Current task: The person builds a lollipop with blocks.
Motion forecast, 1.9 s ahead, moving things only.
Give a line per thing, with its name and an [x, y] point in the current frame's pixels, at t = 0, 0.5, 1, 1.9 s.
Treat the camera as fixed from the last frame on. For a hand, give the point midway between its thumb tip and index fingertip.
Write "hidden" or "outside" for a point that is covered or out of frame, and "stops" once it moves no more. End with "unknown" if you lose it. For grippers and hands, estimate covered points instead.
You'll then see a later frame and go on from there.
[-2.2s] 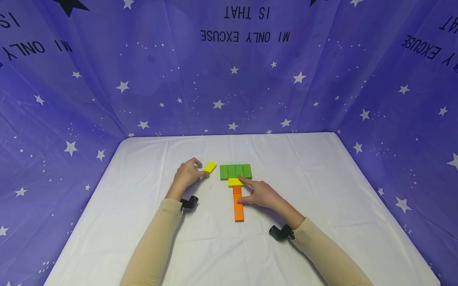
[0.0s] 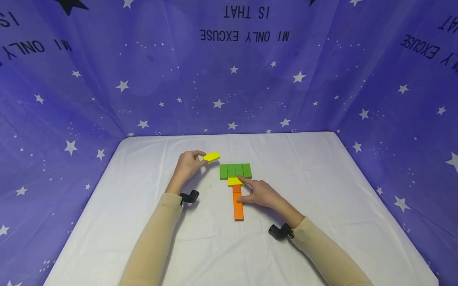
yellow rectangular block: [212, 157] [223, 156] [231, 159] [235, 160]
left hand: [205, 159] [217, 157] [226, 160] [229, 160]

